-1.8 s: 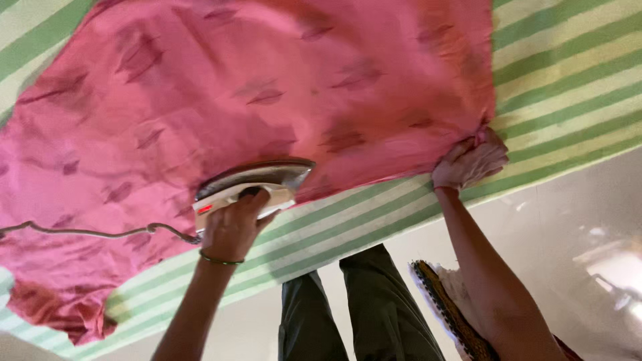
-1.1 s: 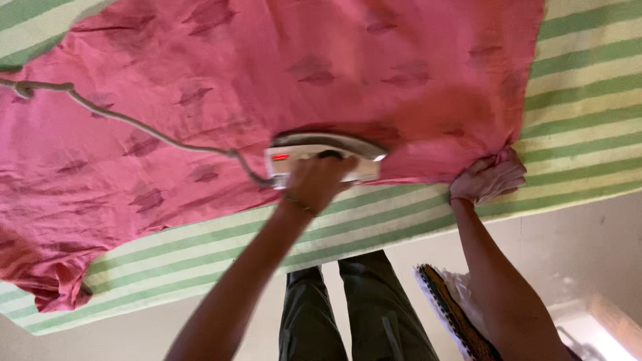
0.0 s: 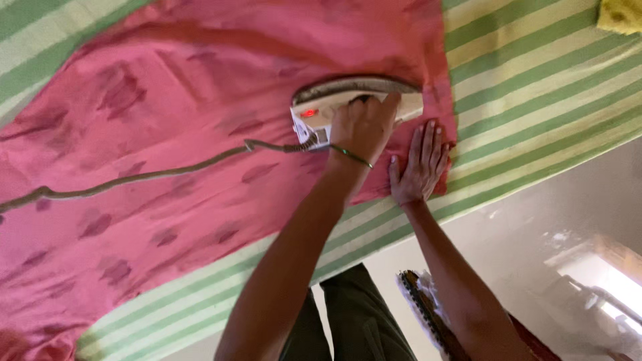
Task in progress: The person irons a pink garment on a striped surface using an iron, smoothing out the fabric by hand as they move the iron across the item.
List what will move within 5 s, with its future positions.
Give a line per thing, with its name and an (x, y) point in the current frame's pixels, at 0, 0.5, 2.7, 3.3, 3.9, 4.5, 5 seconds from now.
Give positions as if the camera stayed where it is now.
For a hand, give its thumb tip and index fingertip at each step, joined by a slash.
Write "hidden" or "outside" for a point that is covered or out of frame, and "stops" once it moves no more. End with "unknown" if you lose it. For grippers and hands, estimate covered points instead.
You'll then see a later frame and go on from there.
white and steel corded iron: (353, 108) (280, 155) outside (99, 167) (72, 198) (151, 133) (205, 104)
pink patterned garment: (211, 145) (211, 145) (201, 118) (203, 114) (211, 96) (105, 132) (196, 93)
left hand: (395, 119)/(391, 103) (322, 165)/(308, 143) (84, 275)/(64, 283) (74, 298)/(72, 283) (90, 295)/(96, 287) outside (46, 194)/outside
right hand: (393, 155)/(424, 127) (389, 149)/(421, 119) (250, 18)/outside (133, 182)/(100, 164) (104, 212)/(71, 198) (172, 142)/(157, 114) (222, 108)/(231, 95)

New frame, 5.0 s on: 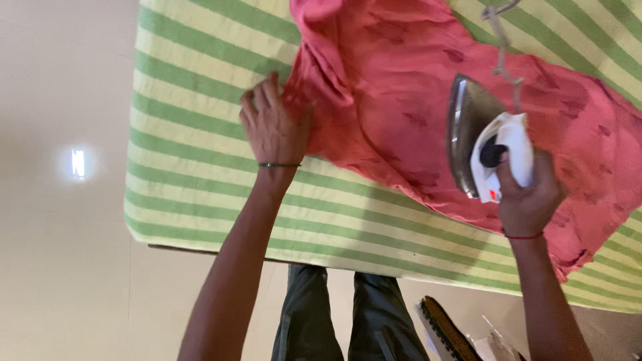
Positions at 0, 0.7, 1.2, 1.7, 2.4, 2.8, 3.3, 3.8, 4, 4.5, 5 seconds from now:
white and steel corded iron: (487, 143) (600, 197) (604, 209) (599, 208) (603, 205) (603, 204) (611, 204) (607, 207) (618, 214) (604, 202) (594, 187)
pink patterned garment: (466, 125) (479, 135) (475, 130) (481, 126) (474, 115) (482, 117) (481, 106) stops
left hand: (313, 101)/(272, 66) (418, 120)/(460, 71) (355, 107)/(355, 99) (383, 123)/(377, 102) (445, 113)/(428, 92) (434, 98)/(426, 81) (466, 170)/(465, 159) (473, 153)/(451, 132) (480, 157)/(465, 126) (372, 88)/(367, 69) (377, 103)/(375, 92)
right hand: (506, 157)/(519, 156) (616, 228)/(622, 223) (638, 238)/(633, 237) (626, 228)/(627, 233) (623, 242)/(625, 248) (622, 236)/(626, 244) (633, 243)/(632, 250) (629, 248)/(629, 258) (636, 251)/(637, 259) (626, 243)/(629, 251) (616, 214)/(617, 218)

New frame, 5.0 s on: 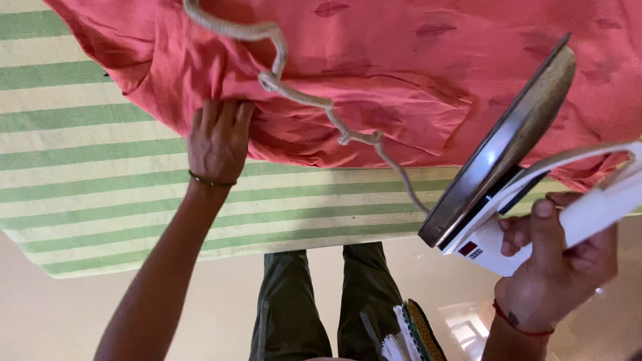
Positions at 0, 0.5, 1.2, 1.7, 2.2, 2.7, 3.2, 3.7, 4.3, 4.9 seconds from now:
white and steel corded iron: (517, 170) (422, 158) (363, 144) (341, 119) (373, 92) (422, 106) (404, 127) (414, 127) (449, 138) (359, 103)
pink patterned garment: (401, 65) (406, 62) (424, 70) (426, 60) stops
left hand: (258, 118)/(248, 107) (258, 148)/(245, 125) (279, 90)/(261, 64) (278, 121)/(257, 70) (262, 140)/(227, 81) (257, 141)/(220, 78) (254, 136)/(218, 76) (249, 136)/(208, 77) (248, 133)/(208, 72) (236, 137)/(186, 73)
right hand: (546, 205)/(549, 208) (439, 167)/(446, 173) (371, 162)/(383, 141) (333, 124)/(347, 90) (380, 110)/(373, 84) (429, 129)/(427, 107) (398, 155)/(398, 132) (397, 153)/(408, 130) (437, 156)/(444, 138) (351, 130)/(349, 101)

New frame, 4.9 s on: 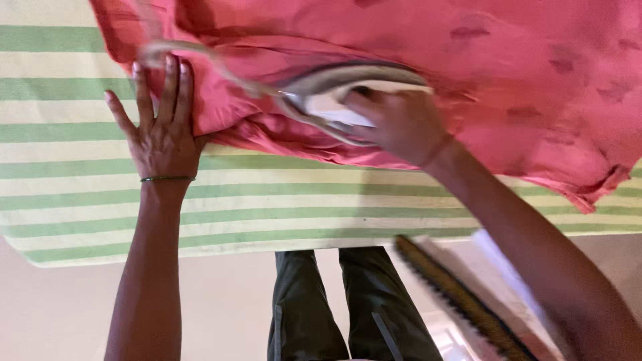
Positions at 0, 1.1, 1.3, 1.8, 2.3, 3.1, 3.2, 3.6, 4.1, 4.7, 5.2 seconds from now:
white and steel corded iron: (353, 100) (294, 70) (332, 82) (436, 154) (422, 253) (425, 250) (423, 251) (421, 259) (420, 262) (415, 262) (422, 253)
pink patterned garment: (411, 60) (421, 51) (427, 47) (414, 87) (383, 133) (400, 105) (398, 102) (406, 89) (428, 78) (429, 64) (427, 53)
left hand: (230, 131)/(183, 66) (212, 132)/(214, 129) (203, 134)/(208, 132) (175, 23)/(161, 5) outside (263, 143)/(260, 117) (278, 150)/(268, 122) (379, 64)/(371, 60) (418, 120)/(400, 75) (432, 81)/(435, 54) (376, 47)/outside
right hand: (344, 128)/(343, 99) (294, 97)/(294, 68) (341, 108)/(337, 79) (449, 160)/(461, 161) (437, 287)/(451, 268) (442, 281)/(460, 267) (441, 283)/(455, 267) (437, 290)/(452, 277) (433, 290)/(449, 279) (427, 292)/(445, 282) (436, 279)/(447, 271)

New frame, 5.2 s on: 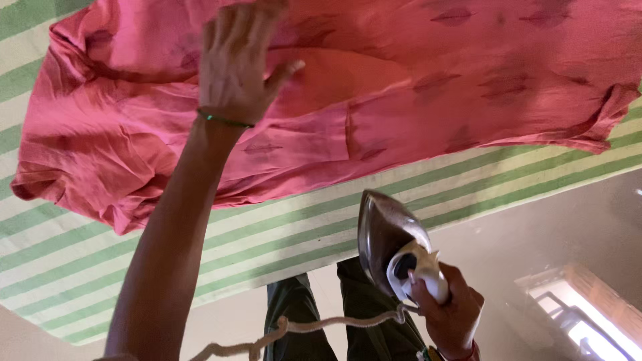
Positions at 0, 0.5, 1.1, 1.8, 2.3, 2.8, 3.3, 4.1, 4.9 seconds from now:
white and steel corded iron: (399, 251) (235, 129) (272, 91) (216, 83) (217, 74) (219, 81) (365, 110) (379, 118) (420, 89)
left hand: (299, 60)/(278, 7) (191, 157)/(139, 128) (196, 148)/(119, 126) (223, 163)/(103, 121) (226, 177)/(107, 117) (227, 179)/(114, 114) (223, 182)/(119, 117) (211, 188)/(98, 137) (202, 195)/(99, 162)
right hand: (415, 275)/(427, 264) (228, 137)/(240, 111) (273, 80)/(297, 76) (226, 88)/(212, 43) (226, 95)/(215, 58) (223, 116)/(210, 79) (368, 126)/(374, 96) (386, 121)/(406, 109) (437, 78)/(452, 79)

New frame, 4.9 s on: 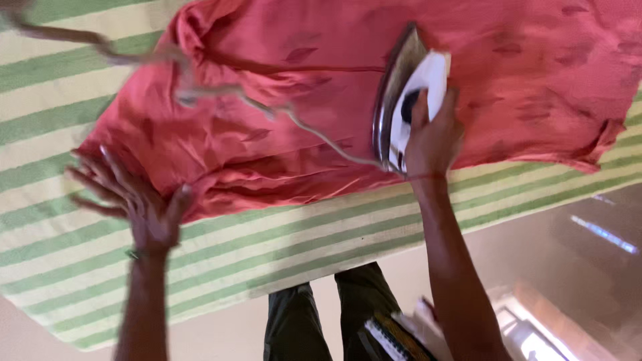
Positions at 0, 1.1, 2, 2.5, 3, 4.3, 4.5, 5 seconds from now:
white and steel corded iron: (409, 100) (451, 139) (394, 137) (368, 131) (292, 114) (215, 176) (207, 177) (103, 294)
pink patterned garment: (386, 75) (386, 75) (386, 75) (386, 75) (386, 75) (422, 45) (452, 37) outside
left hand: (204, 190)/(107, 153) (301, 167)/(265, 133) (294, 226)/(260, 202) (171, 295)/(83, 269) (7, 300)/outside (153, 182)/(162, 174) (138, 170)/(138, 149) outside
right hand: (424, 92)/(436, 93) (469, 133)/(476, 135) (390, 123)/(416, 111) unknown

